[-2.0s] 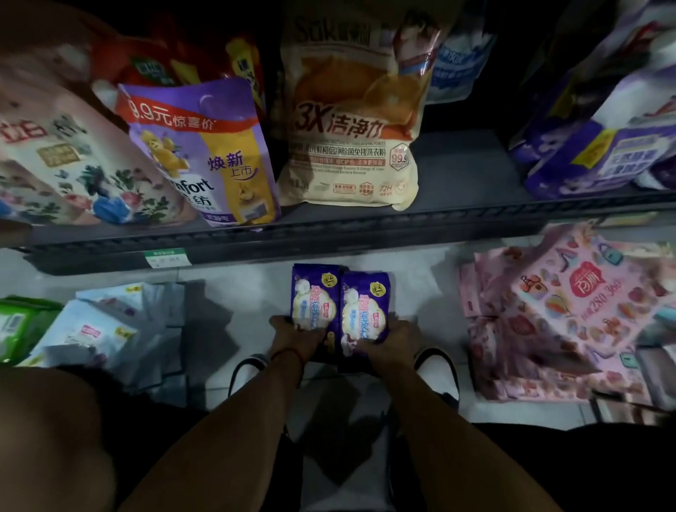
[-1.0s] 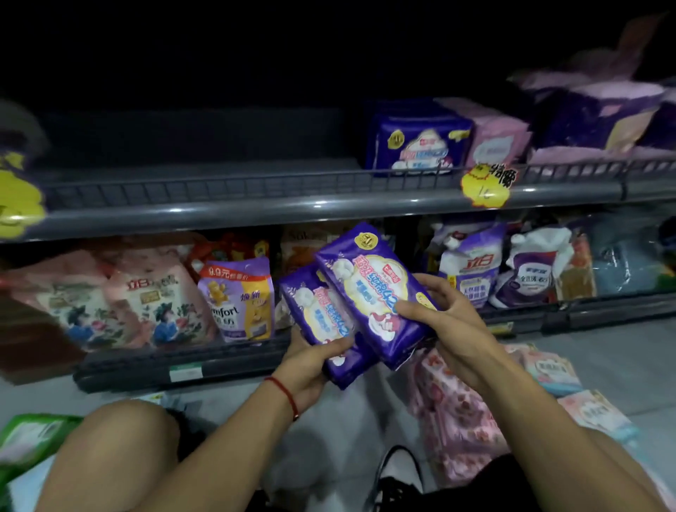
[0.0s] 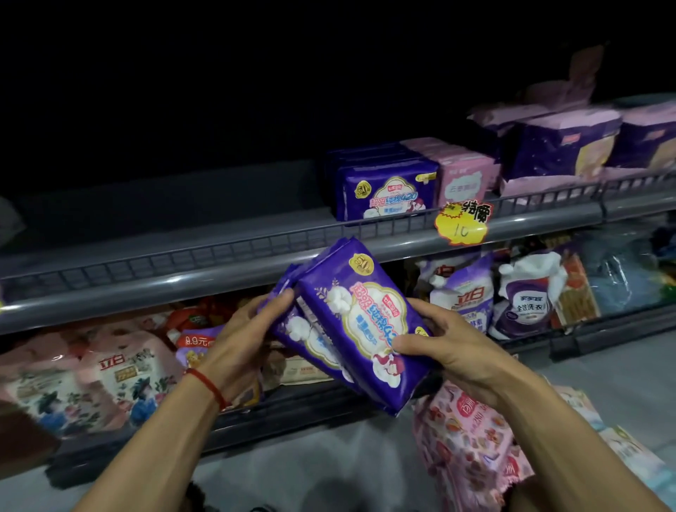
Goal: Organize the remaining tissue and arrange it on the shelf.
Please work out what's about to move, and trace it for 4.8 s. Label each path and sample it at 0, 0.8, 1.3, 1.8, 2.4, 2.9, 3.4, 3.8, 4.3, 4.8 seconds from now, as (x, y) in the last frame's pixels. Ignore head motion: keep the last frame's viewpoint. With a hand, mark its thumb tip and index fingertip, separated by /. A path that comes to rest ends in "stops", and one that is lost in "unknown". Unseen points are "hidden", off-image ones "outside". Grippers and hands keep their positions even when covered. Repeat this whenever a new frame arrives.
purple tissue pack: (306, 341) (344, 337) (338, 189) (384, 91) (381, 104) (381, 104) (385, 103) (389, 101) hidden hidden
purple tissue pack: (365, 322) (393, 298) (421, 201) (398, 135) (389, 148) stops
left hand: (293, 292)/(305, 300) (314, 303)/(317, 301) (359, 182)/(359, 176) (377, 154)/(366, 127) (376, 170)/(363, 142) (376, 174)/(367, 150) (373, 161)/(322, 120) (303, 249)/(298, 227) (387, 418)/(384, 399) (447, 422)/(408, 399)
right hand: (387, 351)/(384, 309) (419, 312)/(414, 295) (457, 204)/(480, 159) (415, 135)/(441, 85) (416, 147)/(420, 126) (414, 144)/(419, 124) (430, 135)/(457, 99) (435, 255)/(442, 219) (456, 378)/(458, 385) (472, 421)/(490, 437)

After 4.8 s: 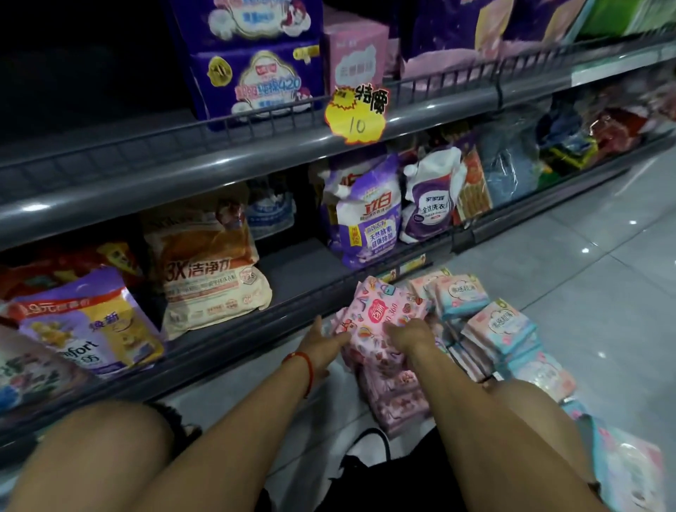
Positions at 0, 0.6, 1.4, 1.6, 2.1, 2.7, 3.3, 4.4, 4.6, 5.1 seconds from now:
pink patterned 280-360 tissue pack: (378, 315) (336, 301) (297, 317) (299, 309) (263, 351) (306, 374) (304, 364) outside outside outside
pink patterned 430 tissue pack: (389, 372) (389, 372) (412, 362) (421, 355) (328, 412) (345, 445) (345, 445) hidden hidden hidden
pink patterned 280-360 tissue pack: (401, 406) (401, 406) (401, 406) (401, 406) (401, 406) (402, 382) (424, 388) outside outside outside
left hand: (358, 330)/(324, 316) (339, 301)/(279, 258) (282, 313)/(282, 296) (284, 308)/(283, 291) (251, 354)/(246, 338) (289, 374)/(285, 358) (299, 349)/(291, 338) outside outside outside
right hand: (383, 323)/(400, 332) (429, 310)/(418, 324) (399, 368)/(415, 376) (408, 362)/(420, 367) (328, 430)/(335, 418) (387, 386)/(411, 412) (436, 384)/(444, 385) outside (76, 44)/(87, 24) (70, 61)/(101, 38)

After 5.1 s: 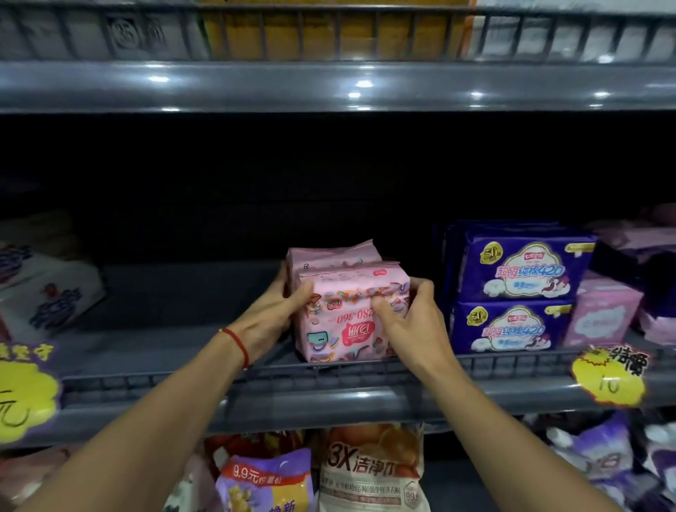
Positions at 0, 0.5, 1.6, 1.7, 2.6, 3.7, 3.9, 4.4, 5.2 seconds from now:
pink patterned 280-360 tissue pack: (330, 259) (356, 242) (377, 238) (378, 238) (392, 250) stops
pink patterned 280-360 tissue pack: (352, 315) (369, 290) (385, 277) (387, 278) (409, 303) (319, 291) (324, 281) (331, 308) (384, 282)
left hand: (327, 285)/(309, 256) (352, 306)/(335, 244) (372, 312)/(360, 249) (374, 313)/(360, 252) (405, 431)/(423, 407) (310, 309)/(296, 298) (319, 309)/(320, 300) (317, 327)/(292, 278) (370, 316)/(350, 274)
right hand: (377, 298)/(400, 284) (379, 316)/(397, 286) (382, 309)/(398, 273) (383, 310)/(397, 274) (525, 501)/(506, 480) (420, 420)/(401, 396) (368, 324)/(392, 275) (379, 325)/(373, 275) (375, 314)/(395, 280)

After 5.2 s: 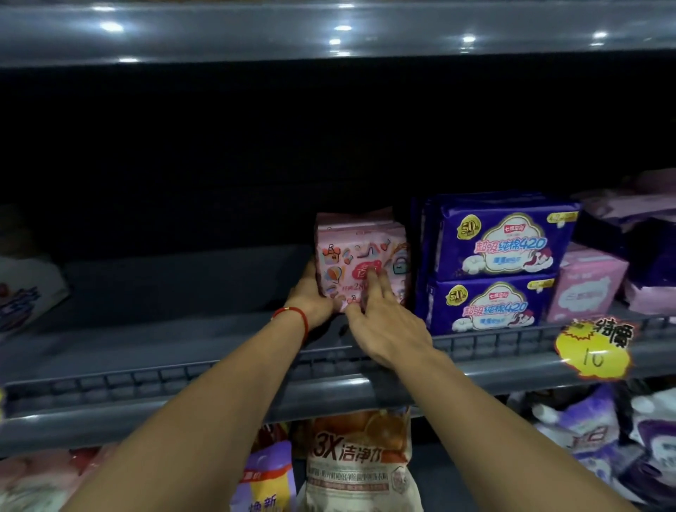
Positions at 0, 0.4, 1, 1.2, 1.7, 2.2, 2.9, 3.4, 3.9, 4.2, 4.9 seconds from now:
pink patterned 280-320 tissue pack: outside outside outside outside outside outside outside (347, 295) (367, 300) (368, 297) (354, 293)
left hand: (348, 301)/(326, 259) (330, 300)/(309, 276) outside/(520, 484) outside outside outside outside/(471, 459) (328, 316)/(320, 284) (346, 324)/(346, 297) (343, 337)/(342, 286) outside
right hand: (350, 298)/(372, 262) (367, 296)/(370, 276) outside outside outside outside outside (460, 367)/(453, 338) (399, 359)/(405, 304) (397, 370)/(399, 321) outside

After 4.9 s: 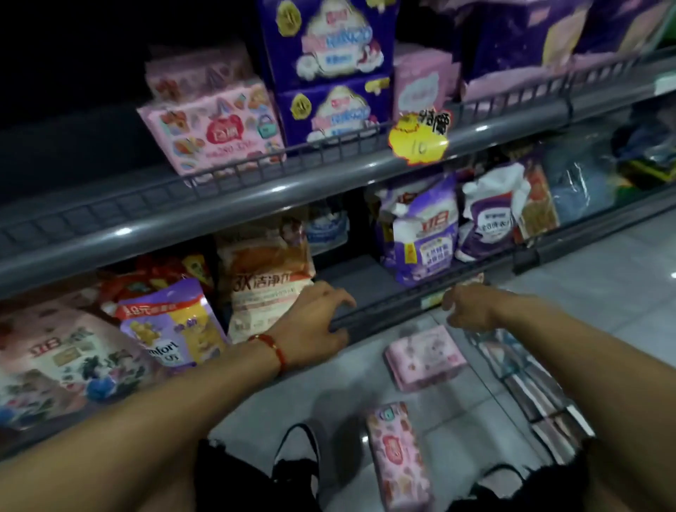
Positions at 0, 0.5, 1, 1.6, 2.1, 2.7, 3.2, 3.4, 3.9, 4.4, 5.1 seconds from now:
pink patterned 430 tissue pack: (398, 456) (405, 456) (383, 417) (375, 399) (381, 403) (370, 384) (221, 287) (113, 201) (139, 224) (26, 179) outside
pink patterned 280-320 tissue pack: (425, 357) (425, 357) (425, 357) (423, 366) (439, 443) (450, 405) (388, 253) (323, 130) (199, 88) (76, 64) outside
left hand: (342, 334)/(349, 307) (388, 449)/(375, 433) (387, 450)/(354, 410) (387, 426)/(359, 406) (375, 435)/(356, 387) (360, 397)/(341, 358) (213, 315)/(194, 249) (120, 237)/(72, 154) (123, 248)/(97, 127) outside outside
right hand: (448, 318)/(447, 310) (425, 438)/(428, 419) (416, 420)/(405, 419) (430, 378)/(424, 345) (432, 406)/(446, 421) (462, 408)/(457, 387) (409, 272)/(404, 194) (337, 153)/(346, 49) (210, 113)/outside (90, 110)/outside (74, 69)/outside

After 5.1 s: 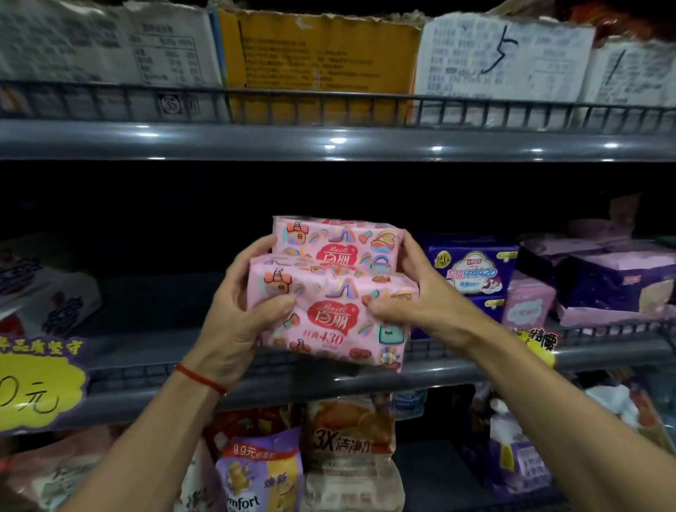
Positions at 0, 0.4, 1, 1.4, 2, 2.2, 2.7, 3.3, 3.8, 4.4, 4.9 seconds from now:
pink patterned 430 tissue pack: (333, 314) (346, 256) (368, 268) (369, 269) (367, 269) (368, 269) (367, 268) (368, 269) (370, 265) (370, 265) hidden
pink patterned 280-320 tissue pack: (338, 243) (348, 208) (355, 227) (354, 227) (362, 228) (364, 226) (364, 226) (361, 226) (362, 225) (362, 225) hidden
left hand: (292, 305)/(277, 245) (324, 253)/(304, 215) (365, 288)/(325, 230) (362, 310)/(342, 267) (370, 302)/(350, 272) (357, 268)/(319, 241) (340, 234)/(336, 235) (332, 224)/(358, 241) (290, 345)/(290, 332) outside outside
right hand: (370, 313)/(384, 236) (371, 254)/(374, 209) (381, 281)/(375, 218) (384, 284)/(377, 219) (388, 290)/(395, 217) (401, 286)/(416, 215) (394, 258)/(402, 223) (399, 227)/(397, 221) (467, 332)/(455, 313) outside outside

